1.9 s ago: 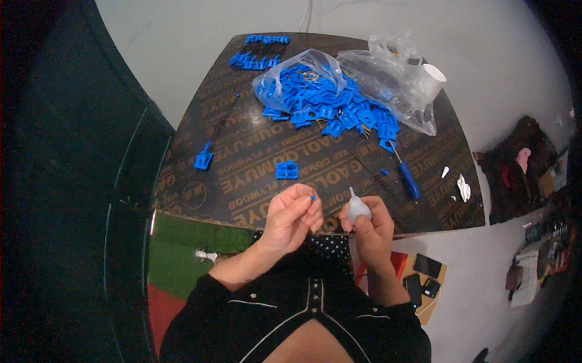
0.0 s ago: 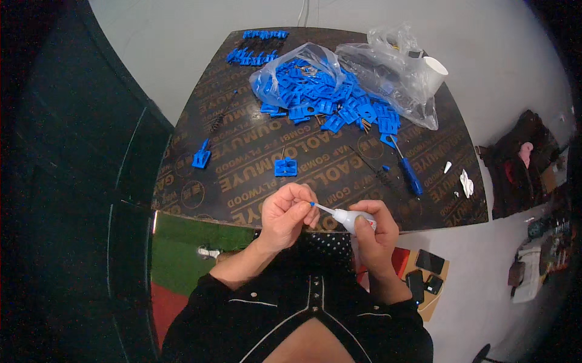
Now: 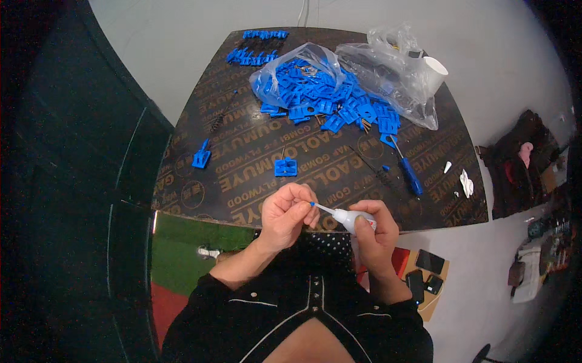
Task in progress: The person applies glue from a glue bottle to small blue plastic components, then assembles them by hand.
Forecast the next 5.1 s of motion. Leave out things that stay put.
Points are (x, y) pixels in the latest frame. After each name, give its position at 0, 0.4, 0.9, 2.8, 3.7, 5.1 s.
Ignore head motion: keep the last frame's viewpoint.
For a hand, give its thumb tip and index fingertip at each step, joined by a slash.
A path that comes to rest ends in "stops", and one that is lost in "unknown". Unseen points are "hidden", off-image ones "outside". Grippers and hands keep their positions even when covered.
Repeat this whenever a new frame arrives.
small white glue bottle: (353, 220) (354, 220) (358, 218) (359, 199) (354, 202) (365, 178)
tiny blue plastic cap: (312, 204) (313, 204) (314, 203) (318, 191) (312, 194) (331, 149)
left hand: (305, 205)/(310, 200) (306, 204)/(310, 200) (307, 204)/(310, 200) (311, 191)/(314, 189) (303, 192)/(313, 189) (321, 147)/(332, 151)
right hand: (358, 219)/(353, 210) (357, 220)/(354, 210) (355, 217)/(357, 204) (357, 198)/(361, 186) (361, 199)/(350, 192) (380, 178)/(362, 164)

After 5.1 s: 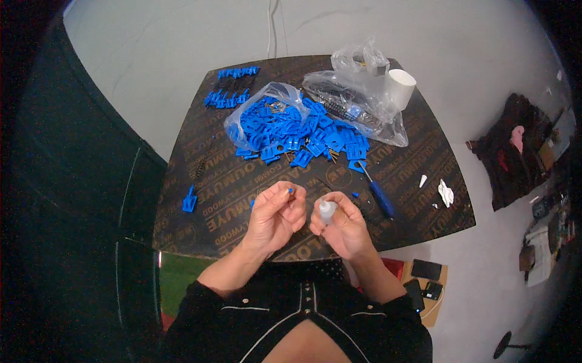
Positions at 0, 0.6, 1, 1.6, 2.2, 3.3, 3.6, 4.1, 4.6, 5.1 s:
small white glue bottle: (327, 211) (313, 212) (308, 216) (309, 218) (311, 217) (312, 215) stops
tiny blue plastic cap: (291, 191) (294, 191) (294, 198) (296, 202) (302, 202) (306, 201) stops
left hand: (281, 190)/(292, 191) (285, 187)/(296, 195) (285, 195)/(295, 201) (289, 198)/(296, 204) (294, 199)/(301, 205) (297, 197)/(304, 203) stops
right hand: (340, 210)/(324, 199) (308, 218)/(309, 206) (309, 225)/(310, 211) (321, 221)/(322, 207) (315, 212)/(315, 207) (319, 212)/(319, 204) (318, 212)/(318, 205) (324, 211)/(322, 204) (322, 217)/(321, 204) (326, 217)/(328, 204)

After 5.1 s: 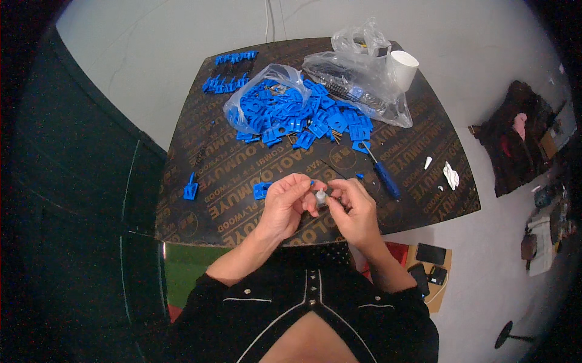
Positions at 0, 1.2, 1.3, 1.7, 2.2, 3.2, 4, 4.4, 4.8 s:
small white glue bottle: (321, 199) (316, 208) (315, 207) (309, 209) stops
tiny blue plastic cap: (312, 182) (306, 172) (308, 172) (316, 172) (318, 174) (329, 180) stops
left hand: (305, 179)/(311, 185) (299, 171)/(304, 174) (301, 171)/(307, 174) (309, 170)/(313, 174) (312, 172)/(316, 178) (324, 175)/(326, 182) (324, 178)/(326, 185) stops
right hand: (331, 200)/(333, 186) (317, 209)/(324, 199) (314, 208)/(323, 200) (316, 207)/(322, 199) (328, 202)/(325, 194) (330, 202)/(328, 199) (334, 209)/(325, 201) (332, 202)/(324, 195) (334, 202)/(327, 195)

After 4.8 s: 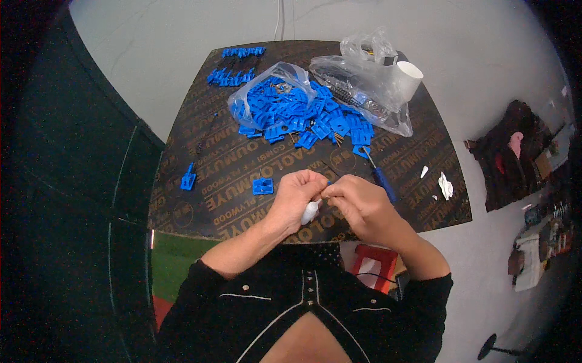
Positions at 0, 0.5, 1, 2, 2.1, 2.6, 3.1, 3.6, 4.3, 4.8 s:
small white glue bottle: (310, 211) (308, 211) (306, 207) (316, 205) (331, 201) (362, 195) (337, 162) (290, 146) (275, 147) (277, 148)
tiny blue plastic cap: (329, 182) (327, 181) (321, 174) (321, 169) (324, 164) hidden hidden hidden hidden hidden
left hand: (325, 181)/(326, 186) (322, 178)/(323, 185) (317, 172)/(317, 180) (316, 166)/(317, 171) (320, 161)/(319, 165) (336, 157)/(329, 155) (320, 167)/(336, 146) (293, 155)/(299, 128) (277, 148)/(279, 132) (277, 148)/(282, 132)
right hand: (335, 202)/(329, 194) (339, 198)/(339, 194) (341, 200)/(353, 208) (318, 209)/(322, 197) (332, 206)/(337, 196) (365, 196)/(371, 189) (346, 161)/(350, 155) (297, 134)/(300, 130) (293, 156)/(300, 148) (281, 165)/(290, 161)

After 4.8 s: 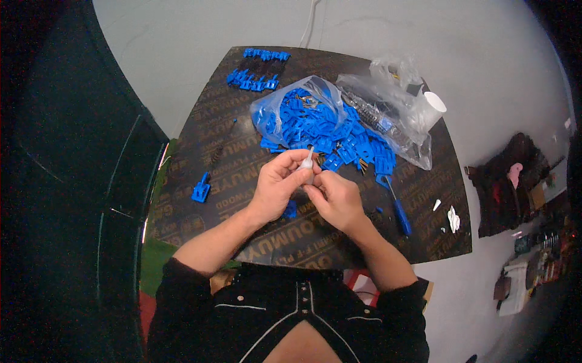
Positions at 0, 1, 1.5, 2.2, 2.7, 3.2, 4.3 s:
small white glue bottle: (306, 171) (305, 185) (305, 185) stops
left hand: (308, 172)/(314, 155) (316, 184)/(317, 179) (317, 185)/(319, 180) (319, 187)/(321, 180) (317, 188)/(321, 182) (313, 187)/(316, 180) (304, 179)/(309, 173)
right hand: (308, 188)/(317, 185) (330, 179)/(334, 170) (331, 183)/(334, 175) (333, 184)/(335, 178) (336, 181)/(330, 180) (339, 183)/(330, 179) (339, 172)/(334, 184)

